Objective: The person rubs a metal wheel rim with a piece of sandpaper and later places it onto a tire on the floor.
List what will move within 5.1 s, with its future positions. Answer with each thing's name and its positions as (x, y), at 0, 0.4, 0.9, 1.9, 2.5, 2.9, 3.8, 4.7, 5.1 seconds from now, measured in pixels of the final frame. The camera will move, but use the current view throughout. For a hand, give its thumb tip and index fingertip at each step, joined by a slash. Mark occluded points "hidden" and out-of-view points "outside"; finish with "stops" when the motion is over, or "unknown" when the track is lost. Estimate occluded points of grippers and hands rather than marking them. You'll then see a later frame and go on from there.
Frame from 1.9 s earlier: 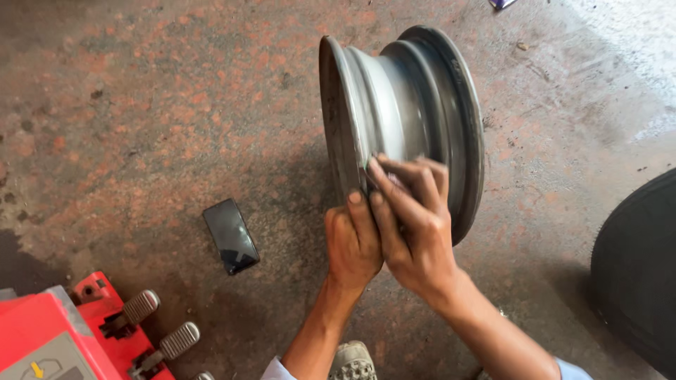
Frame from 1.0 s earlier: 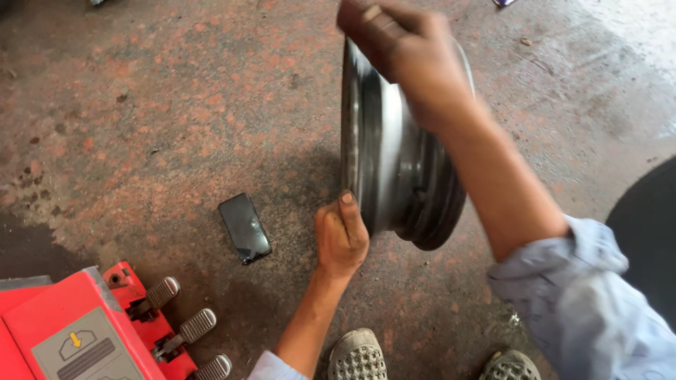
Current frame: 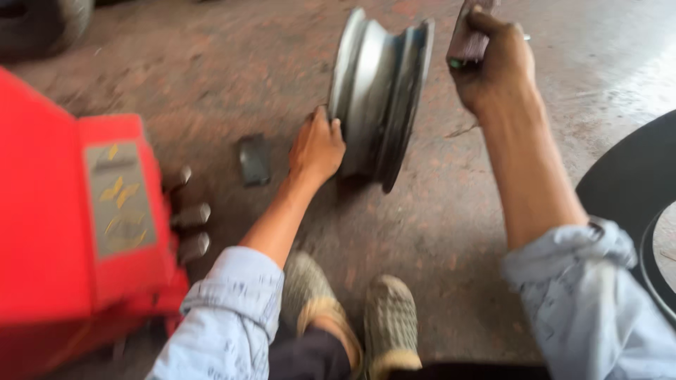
silver metal wheel rim: (378, 100) (374, 98) (382, 115) (388, 109) (377, 104) (383, 103) (383, 121) (384, 111) (383, 112)
dark red piece of sandpaper: (469, 37) (468, 50) (466, 70) (370, 47) (359, 111) (364, 107) (366, 76) (360, 127) (358, 125)
left hand: (338, 120)/(325, 111) (325, 131)/(322, 112) (352, 124)/(334, 106) (348, 148)/(351, 134) (347, 115)/(355, 99) (348, 110)/(356, 100) (351, 137)/(358, 129) (347, 117)/(356, 108) (351, 139)/(359, 127)

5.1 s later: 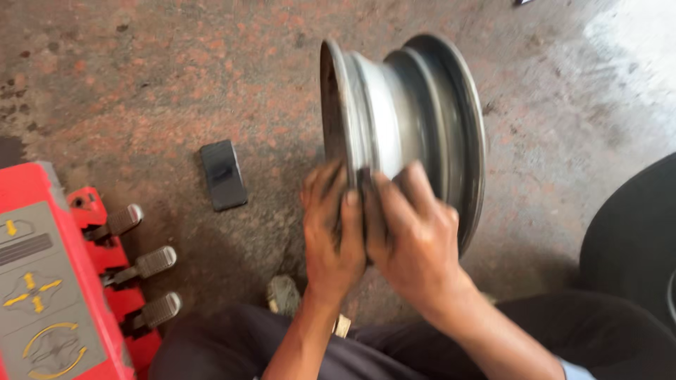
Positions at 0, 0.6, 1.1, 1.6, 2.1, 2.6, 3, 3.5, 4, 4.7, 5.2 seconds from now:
silver metal wheel rim: (402, 148) (403, 163) (403, 176) (406, 138) (413, 131) (412, 151) (415, 141) (415, 153) (406, 139) (411, 147) (415, 170)
dark red piece of sandpaper: (369, 186) (357, 65) (368, 240) (367, 181) (381, 114) (381, 97) (384, 155) (387, 169) (377, 180) (379, 192) (373, 83)
left hand: (353, 199)/(361, 166) (366, 229)/(361, 196) (342, 143)/(343, 121) (349, 180)/(352, 152) (354, 153)/(354, 122) (357, 203)/(354, 169) (347, 179)/(342, 147) (359, 187)/(361, 154) (360, 220)/(357, 188) (371, 237)/(368, 200) (363, 204)/(366, 186)
right hand: (370, 172)/(376, 172) (342, 62)/(356, 55) (374, 233)/(373, 228) (367, 169)/(370, 155) (376, 103)/(378, 107) (381, 102)/(385, 97) (382, 153)/(381, 149) (379, 163)/(381, 162) (374, 172)/(377, 163) (382, 188)/(382, 170) (369, 90)/(375, 88)

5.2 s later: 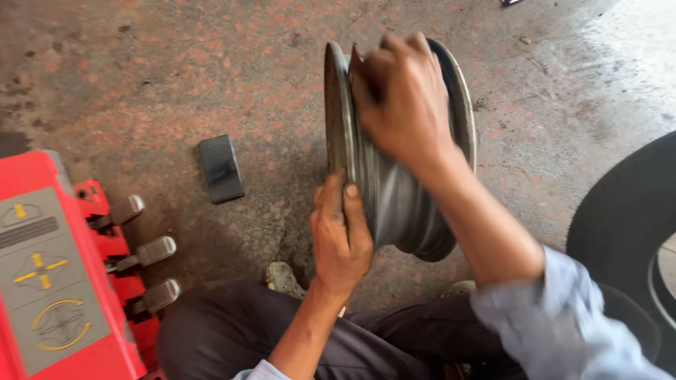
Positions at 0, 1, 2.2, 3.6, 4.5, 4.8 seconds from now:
silver metal wheel rim: (400, 151) (384, 164) (450, 170) (434, 144) (413, 126) (422, 134)
dark red piece of sandpaper: (359, 65) (351, 178) (578, 62) (392, 212) (392, 145) (375, 60)
left hand: (351, 184)/(355, 168) (356, 255)/(358, 238) (397, 149)/(377, 147) (364, 136)/(368, 106) (361, 107)/(359, 91) (383, 132)/(351, 91)
right hand: (356, 72)/(361, 71) (368, 179)/(368, 167) (639, 16)/(624, 15) (398, 208)/(397, 199) (391, 136)/(390, 132) (373, 67)/(381, 77)

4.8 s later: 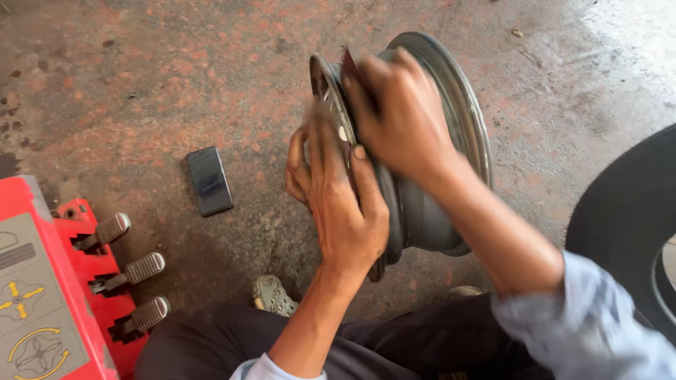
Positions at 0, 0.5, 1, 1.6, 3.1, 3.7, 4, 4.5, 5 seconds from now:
silver metal wheel rim: (405, 153) (404, 149) (403, 154) (401, 155) (387, 116) (406, 153) (401, 131) stops
dark red piece of sandpaper: (353, 72) (377, 145) (377, 183) (335, 55) (337, 4) (367, 59) (363, 138) (349, 24) (350, 56)
left hand: (362, 154)/(326, 110) (351, 142)/(333, 92) (349, 158)/(334, 106) (363, 176)/(347, 126) (358, 206)/(343, 168) (337, 115)/(339, 75) (331, 102)/(330, 65) (342, 115)/(334, 75) (337, 101)/(330, 62)
right hand: (351, 81)/(362, 90) (371, 147)/(370, 137) (374, 191)/(373, 172) (331, 59)/(350, 81) (338, 12)/(349, 2) (365, 85)/(369, 76) (368, 142)/(361, 119) (350, 45)/(358, 40) (355, 71)/(357, 52)

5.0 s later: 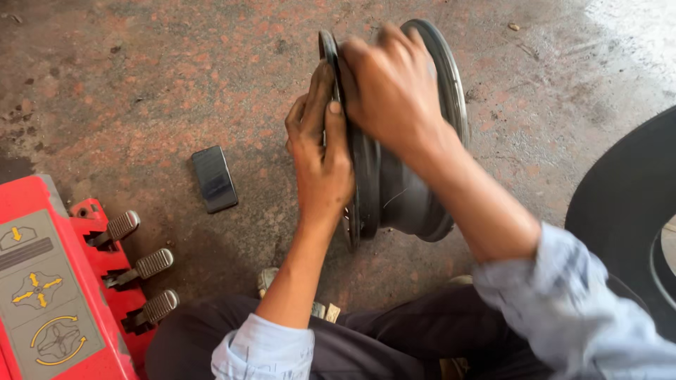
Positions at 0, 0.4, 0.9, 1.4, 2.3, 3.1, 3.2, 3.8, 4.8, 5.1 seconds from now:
silver metal wheel rim: (396, 132) (400, 125) (394, 105) (389, 109) (389, 141) (386, 118) (388, 121) (386, 123) (398, 105) (392, 105)
dark red piece of sandpaper: (346, 63) (348, 52) (365, 138) (365, 211) (357, 198) (355, 146) (338, 58) (342, 86) (368, 141) (334, 10)
left hand: (334, 107)/(327, 70) (332, 79)/(328, 45) (317, 37)/(314, 4) (317, 22)/outside (319, 108)/(308, 60) (324, 85)/(313, 45) (327, 96)/(315, 54) (326, 106)/(310, 64) (324, 45)/(312, 9) (369, 178)/(349, 137)
right hand: (351, 78)/(352, 60) (354, 69)/(352, 52) (366, 140)/(363, 111) (369, 215)/(358, 197) (363, 208)/(360, 183) (362, 136)/(351, 108) (351, 93)/(348, 70) (348, 94)/(349, 81) (372, 140)/(367, 110) (335, 23)/(335, 19)

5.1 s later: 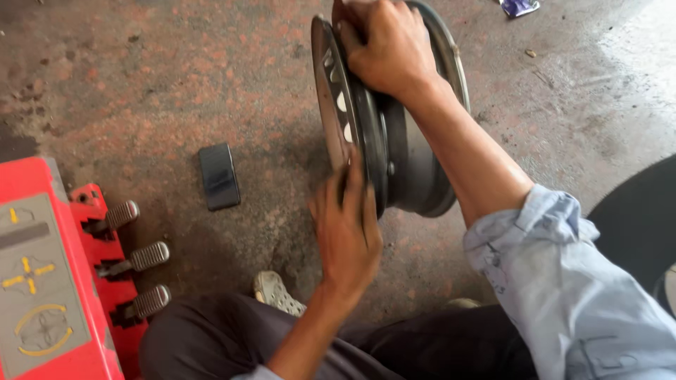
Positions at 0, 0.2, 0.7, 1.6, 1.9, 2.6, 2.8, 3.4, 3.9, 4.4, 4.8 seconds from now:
silver metal wheel rim: (393, 111) (383, 120) (389, 162) (399, 142) (397, 143) (395, 150) (396, 144) (394, 144) (396, 140) (396, 146) (399, 153)
dark red piece of sandpaper: (343, 15) (339, 22) (360, 191) (366, 193) (356, 193) (359, 176) (364, 133) (356, 135) (350, 100) (344, 136) (330, 68)
left hand: (366, 179)/(350, 138) (341, 193)/(320, 161) (337, 184)/(352, 184) (375, 205)/(360, 184) (378, 195)/(366, 175) (379, 198)/(350, 166) (388, 206)/(345, 164) (385, 209)/(343, 164) (389, 213)/(342, 171) (393, 231)/(350, 190) (396, 237)/(354, 201)
right hand: (343, 27)/(345, 23) (340, 35)/(343, 30) (365, 196)/(356, 173) (349, 208)/(340, 173) (344, 199)/(327, 169) (358, 179)/(343, 149) (354, 159)/(341, 133) (352, 163)/(343, 136) (352, 130)/(344, 115) (344, 154)/(323, 122) (348, 101)/(333, 88)

